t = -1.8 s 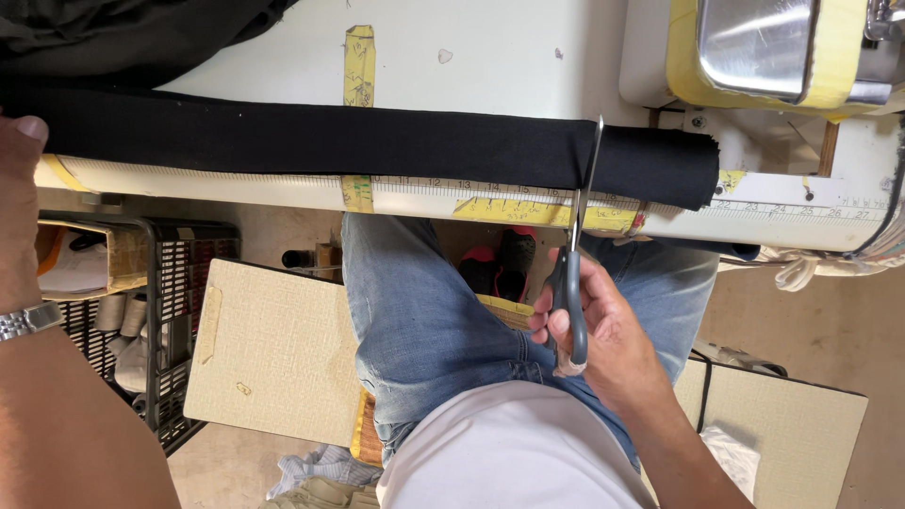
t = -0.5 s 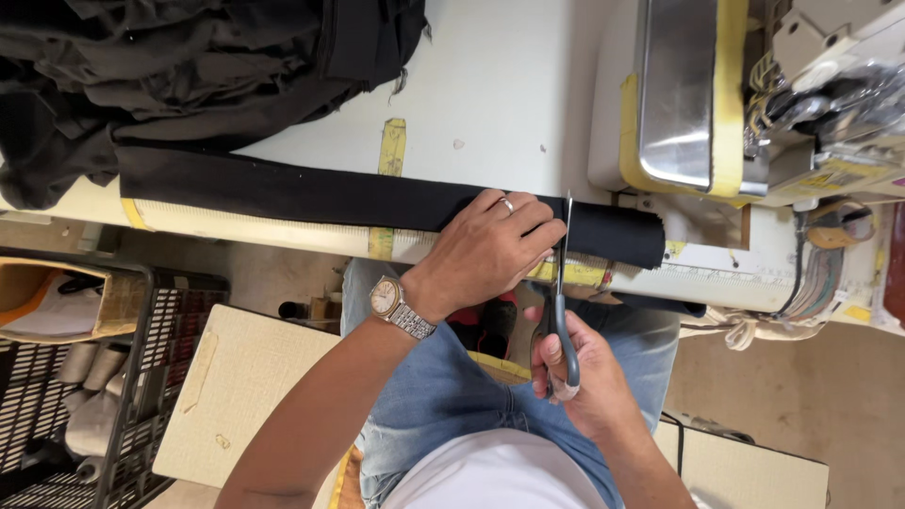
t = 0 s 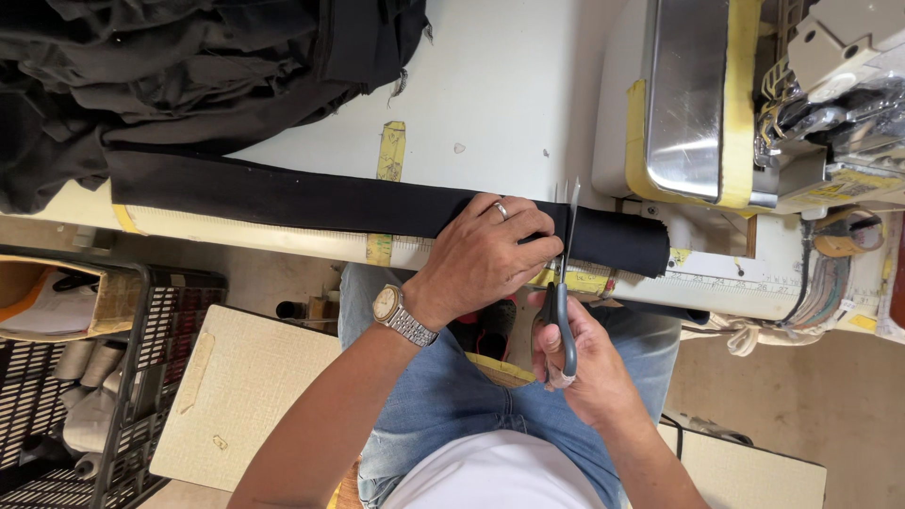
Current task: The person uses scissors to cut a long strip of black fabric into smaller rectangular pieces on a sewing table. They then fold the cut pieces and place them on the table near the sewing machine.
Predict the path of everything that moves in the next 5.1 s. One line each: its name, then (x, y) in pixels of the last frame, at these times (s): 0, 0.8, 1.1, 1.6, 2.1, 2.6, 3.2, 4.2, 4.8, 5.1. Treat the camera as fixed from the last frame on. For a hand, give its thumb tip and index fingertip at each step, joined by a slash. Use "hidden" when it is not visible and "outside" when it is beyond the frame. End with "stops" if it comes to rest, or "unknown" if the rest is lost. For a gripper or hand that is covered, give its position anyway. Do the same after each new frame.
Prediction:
scissors with dark gray handles: (560, 280) (565, 263) (564, 256) (582, 338) (566, 371) (556, 334) (559, 293) (560, 268) (563, 375) (559, 343)
left hand: (539, 237)/(544, 249) (550, 245)/(547, 249) (552, 246)/(546, 250) (483, 226)/(486, 214) (537, 246)/(536, 249) (542, 246)/(541, 246) (539, 242)/(540, 250) (488, 200)/(495, 190) (527, 248)/(536, 261) (534, 241)/(542, 250)
right hand: (551, 328)/(526, 303) (560, 305)/(533, 298) (564, 291)/(538, 291) (575, 408)/(551, 351) (562, 435)/(538, 384) (549, 395)/(531, 349) (542, 338)/(528, 315) (546, 307)/(534, 296) (561, 439)/(535, 392) (558, 409)/(530, 367)

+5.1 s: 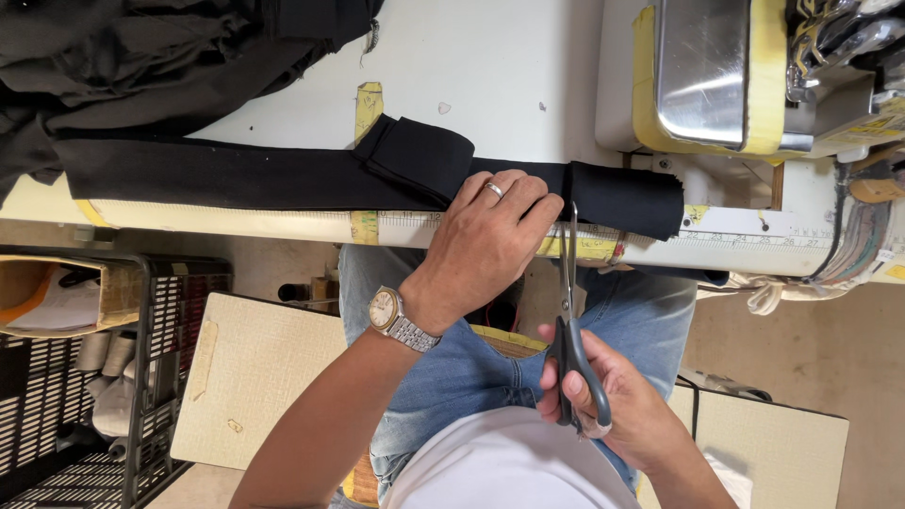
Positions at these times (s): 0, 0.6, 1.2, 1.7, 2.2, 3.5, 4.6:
scissors with dark gray handles: (568, 311) (563, 251) (565, 244) (569, 236) (572, 253) (574, 262) (754, 360)
bundle of short black fabric offcuts: (626, 199) (626, 199) (626, 199) (626, 199) (626, 199) (621, 206) (819, 317)
left hand: (536, 203)/(546, 212) (557, 215)/(552, 214) (553, 215)/(553, 215) (552, 217)/(554, 215) (562, 192)/(562, 159) (549, 200)/(546, 192) (542, 197)/(540, 192)
right hand: (569, 380)/(539, 336) (548, 306)/(533, 276) (569, 300)/(535, 276) (572, 287)/(536, 275) (570, 314)/(540, 281) (537, 334)/(539, 280) (675, 366)/(681, 340)

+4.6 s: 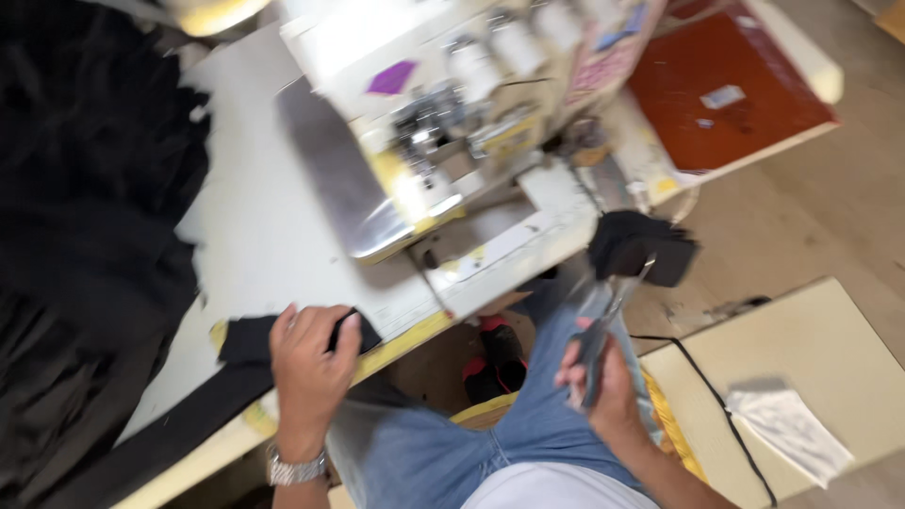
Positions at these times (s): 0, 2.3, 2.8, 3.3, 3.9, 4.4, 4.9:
scissors with dark gray handles: (605, 318) (700, 90) stops
stack of long black fabric strips: (212, 403) (264, 370) (264, 370) (264, 370) (180, 414) (132, 373) (280, 360)

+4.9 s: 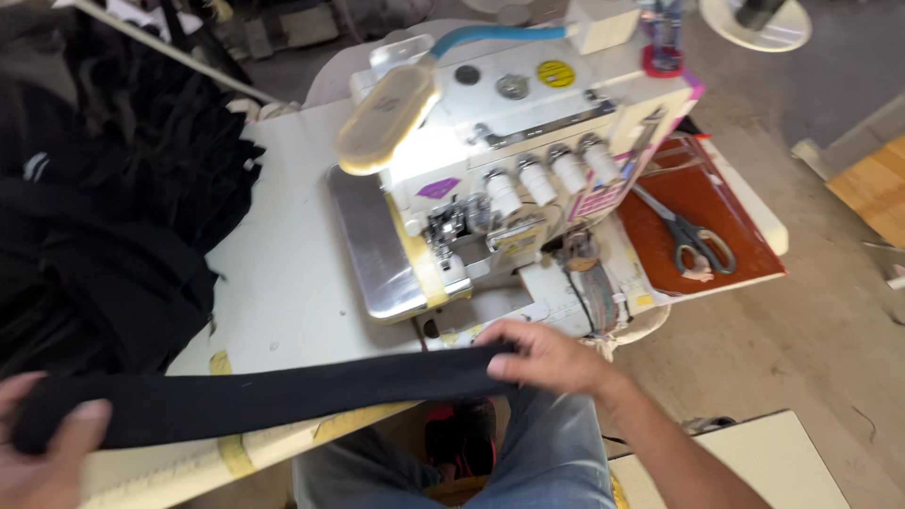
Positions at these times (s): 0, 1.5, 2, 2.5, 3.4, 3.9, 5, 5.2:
stack of long black fabric strips: (269, 399) (324, 379) (300, 386) stops
black fabric strip: hidden hidden (341, 360) (330, 367) (381, 407) (392, 413) (393, 275) (333, 254)
left hand: (118, 411)/(67, 390) (460, 350)/(454, 338) (457, 357)/(462, 354) (141, 448)/(173, 380) (441, 406)/(441, 407) (445, 407)/(434, 410) (407, 251)/(413, 251) (390, 286)/(396, 284)
right hand: (487, 373)/(472, 354) (527, 392)/(521, 375) (484, 364)/(473, 357) (501, 318)/(502, 334) (470, 396)/(466, 387) (471, 411)/(457, 402) (465, 277)/(472, 269) (513, 340)/(516, 321)

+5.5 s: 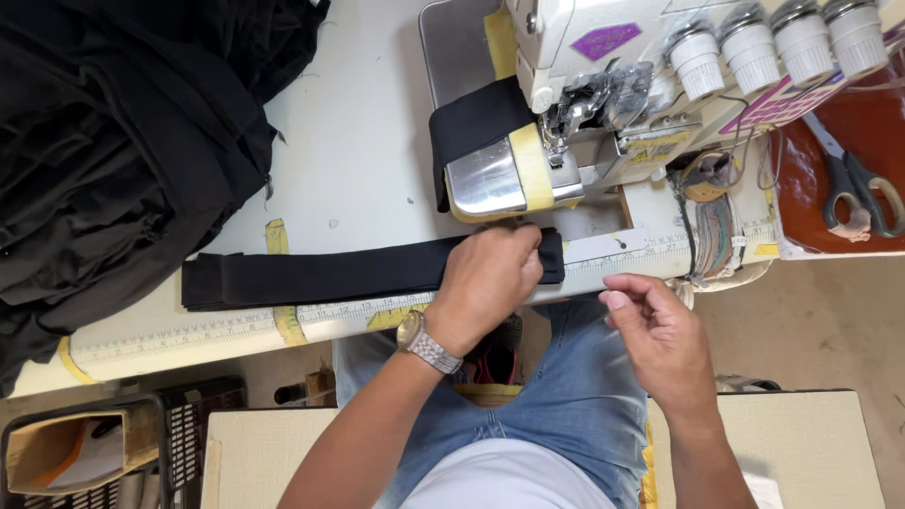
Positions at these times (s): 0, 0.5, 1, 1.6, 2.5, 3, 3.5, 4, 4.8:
black fabric strip: hidden (435, 258) (354, 290) (519, 342) (534, 188) (472, 125) stops
black fabric strip: hidden hidden hidden hidden hidden hidden hidden (421, 266) (504, 272)
left hand: (535, 257)/(529, 257) (404, 279)/(417, 226) (172, 310)/(149, 286) (531, 323)/(521, 322) (526, 158)/(541, 164) (476, 196)/(490, 202) (539, 264)/(539, 266) (388, 282)/(408, 228) (461, 330)/(441, 256)
right hand: (614, 295)/(608, 279) (564, 237)/(568, 259) (597, 271)/(605, 262) (548, 329)/(535, 318) (567, 174)/(575, 166) (625, 274)/(626, 262) (600, 279)/(588, 274) (557, 237)/(551, 230) (680, 234)/(660, 235)

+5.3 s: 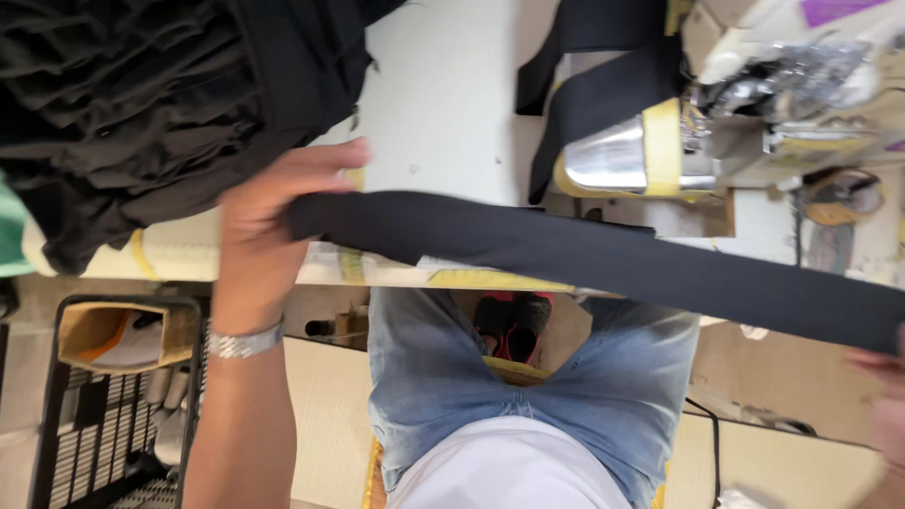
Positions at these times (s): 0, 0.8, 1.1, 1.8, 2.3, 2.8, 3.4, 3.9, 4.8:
black fabric strip: (594, 257) (588, 334) (587, 321) (644, 175) (624, 81) (595, 89) stops
black fabric strip: hidden hidden hidden hidden hidden (551, 244) (713, 349) (702, 401) (602, 344)
left hand: (340, 206)/(354, 185) (608, 317)/(589, 320) (607, 315)/(595, 301) (656, 137)/(668, 150) (598, 81)/(609, 63) (530, 261)/(543, 243) (625, 455)/(608, 289) (427, 355)/(486, 315) (621, 330)/(607, 328)
right hand: (876, 404)/(879, 342) (626, 327)/(611, 318) (624, 331)/(602, 314) (692, 162)/(703, 158) (712, 203)/(725, 191) (543, 248)/(535, 245) (799, 350)/(782, 316) (894, 384)/(898, 352) (632, 338)/(616, 326)

